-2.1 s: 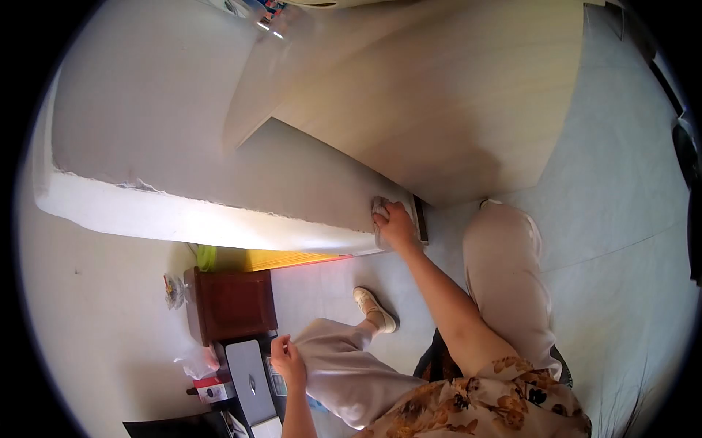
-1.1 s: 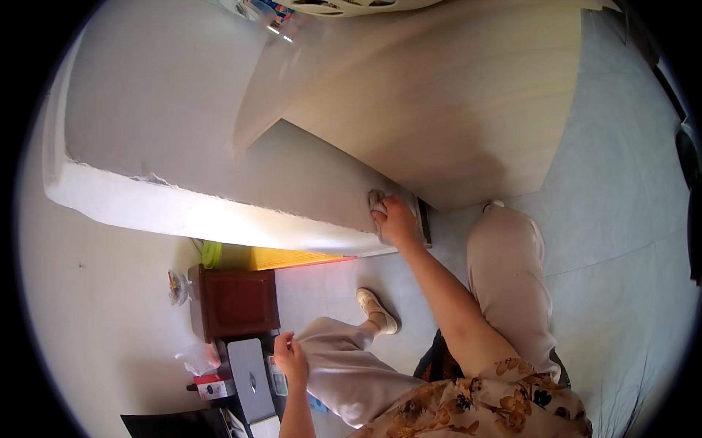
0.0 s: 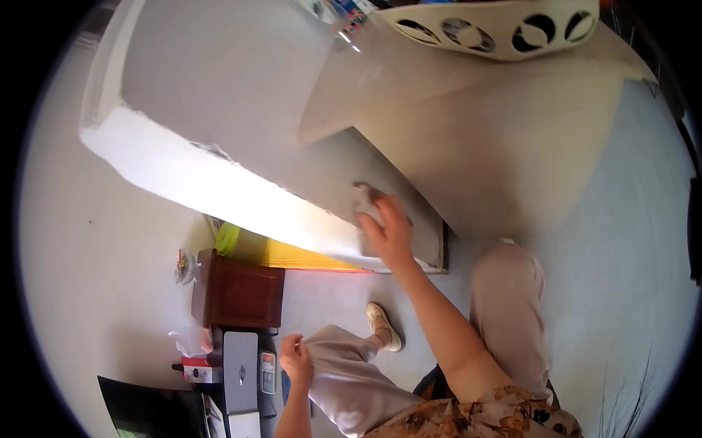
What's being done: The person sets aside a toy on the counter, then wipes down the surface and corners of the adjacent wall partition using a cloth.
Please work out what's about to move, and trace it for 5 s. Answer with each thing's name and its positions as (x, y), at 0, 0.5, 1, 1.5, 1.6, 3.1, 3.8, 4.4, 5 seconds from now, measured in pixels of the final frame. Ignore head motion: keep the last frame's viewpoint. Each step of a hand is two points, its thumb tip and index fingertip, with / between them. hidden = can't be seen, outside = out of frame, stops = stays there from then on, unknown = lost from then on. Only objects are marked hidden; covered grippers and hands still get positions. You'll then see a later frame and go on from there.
gray cleaning cloth: (365, 208) (286, 187) (340, 215) (374, 262) (366, 268) (295, 319) (283, 311) (121, 145) (109, 149)
left hand: (300, 344)/(301, 338) (297, 343)/(297, 338) (295, 345)/(293, 340) (315, 342)/(310, 334) (324, 339)/(316, 327) (265, 317)/(261, 307) (270, 308)/(251, 275) (139, 160)/(108, 154) (128, 155)/(94, 153)
right hand: (362, 217)/(371, 206) (272, 181)/(282, 161) (338, 222)/(342, 201) (384, 226)/(360, 224) (374, 233)/(351, 232) (290, 299)/(289, 289) (304, 303)/(301, 279) (496, 220)/(494, 212) (494, 227)/(492, 220)

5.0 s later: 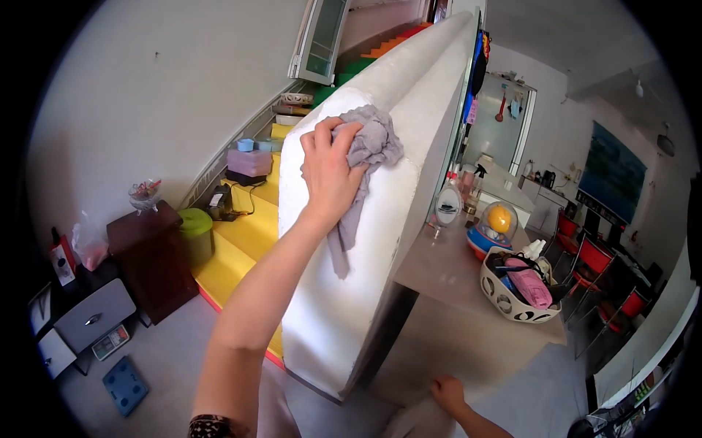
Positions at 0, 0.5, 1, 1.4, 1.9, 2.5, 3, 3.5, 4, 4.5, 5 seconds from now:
gray cleaning cloth: (365, 153) (351, 256) (313, 221) (300, 268) (312, 213) (299, 231) (286, 223) (294, 232) (291, 229) (311, 224) (355, 219)
left hand: (359, 172)/(362, 137) (348, 250)/(368, 239) (307, 220)/(299, 194) (299, 265)/(289, 242) (311, 212)/(307, 187) (297, 199)/(297, 181) (287, 186)/(283, 174) (291, 186)/(287, 176) (286, 186)/(284, 175) (301, 198)/(303, 185) (366, 221)/(377, 216)

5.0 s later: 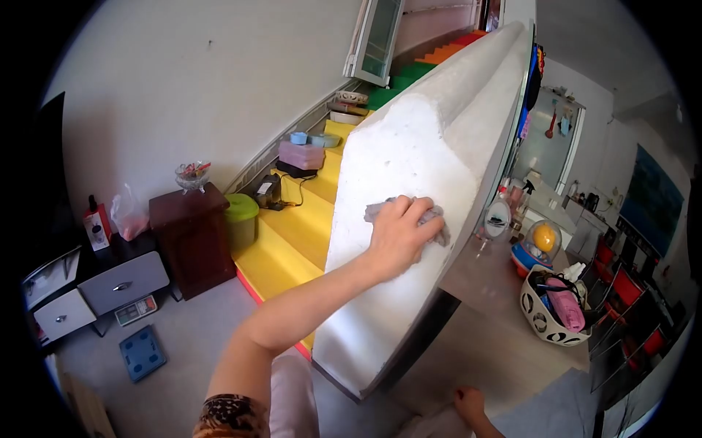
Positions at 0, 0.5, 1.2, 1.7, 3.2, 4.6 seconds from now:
gray cleaning cloth: (415, 221) (412, 218) (378, 213) (369, 319) (332, 318) (384, 254)
left hand: (424, 225)/(436, 221) (433, 233)/(445, 226) (371, 193)/(377, 169) (358, 310)/(373, 297) (326, 294)/(319, 283) (377, 264)/(380, 244)
right hand: (456, 393)/(457, 392) (461, 397)/(462, 397) (466, 399)/(466, 398) (466, 398)/(465, 395) (432, 400)/(433, 396) (385, 392)/(385, 382)

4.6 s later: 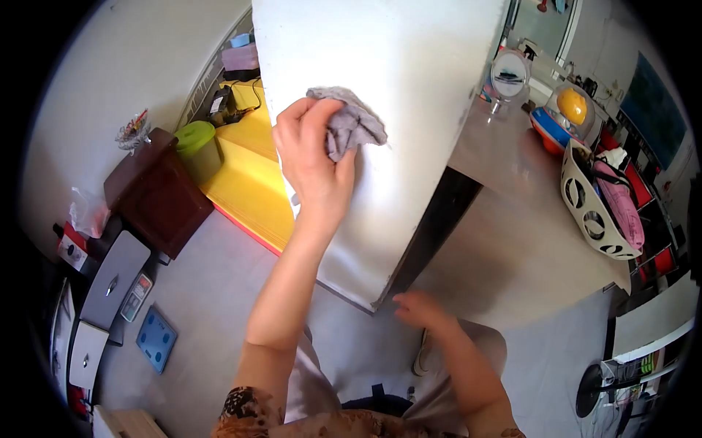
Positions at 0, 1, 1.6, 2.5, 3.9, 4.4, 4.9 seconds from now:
gray cleaning cloth: (349, 126) (395, 261) (397, 254) (398, 256) (315, 232) (307, 202) (328, 258)
left hand: (341, 145)/(336, 110) (395, 254)/(388, 244) (400, 245)/(389, 238) (396, 245)/(387, 235) (299, 211)/(285, 210) (294, 184)/(281, 180) (305, 229)/(301, 231)
right hand: (396, 313)/(394, 299) (415, 324)/(411, 309) (416, 317)/(414, 307) (413, 308)/(409, 295) (416, 307)/(413, 294) (408, 308)/(404, 296) (405, 307)/(402, 293)

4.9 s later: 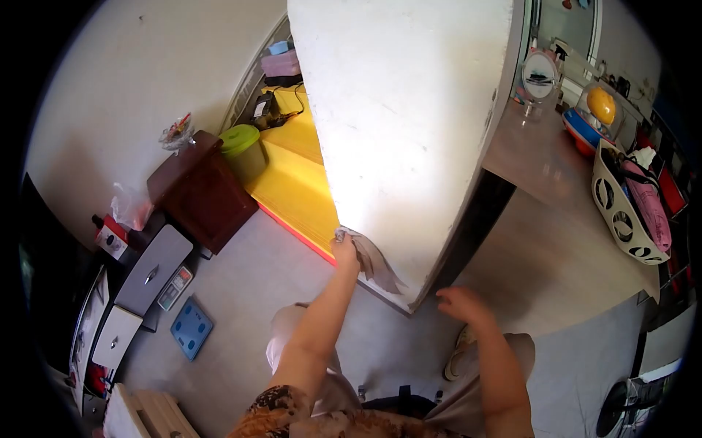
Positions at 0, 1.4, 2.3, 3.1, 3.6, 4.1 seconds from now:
gray cleaning cloth: (369, 257) (378, 246) (365, 247) (374, 242) stops
left hand: (347, 229)/(344, 231) (367, 228)/(356, 228) (361, 229)/(348, 226) (365, 231)/(352, 227) (363, 227)/(350, 225) (364, 224)/(350, 222)
right hand: (441, 308)/(439, 294) (428, 324)/(425, 310) (424, 324)/(421, 310) (426, 327)/(422, 311) stops

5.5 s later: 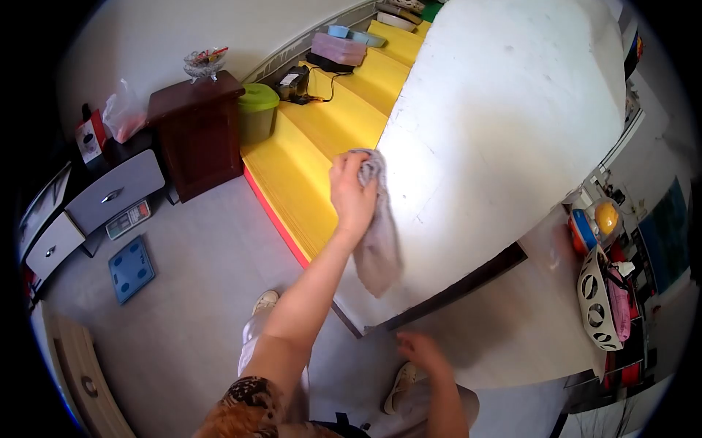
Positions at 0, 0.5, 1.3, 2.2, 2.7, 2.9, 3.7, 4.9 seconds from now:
gray cleaning cloth: (378, 217) (383, 209) (407, 207) (432, 232) (377, 289) (393, 296) (467, 264) (381, 299)
left hand: (376, 184)/(374, 163) (382, 203)/(379, 179) (398, 226)/(403, 194) (435, 253)/(446, 233) (378, 275)/(363, 257) (396, 278)/(380, 264) (467, 261)/(466, 240) (379, 290)/(369, 284)
right hand: (399, 350)/(399, 336) (403, 350)/(403, 335) (398, 348)/(397, 335) (405, 351)/(402, 337) (403, 354)/(402, 339) (401, 339)/(400, 325) (433, 334)/(433, 323) (436, 312)/(434, 305)

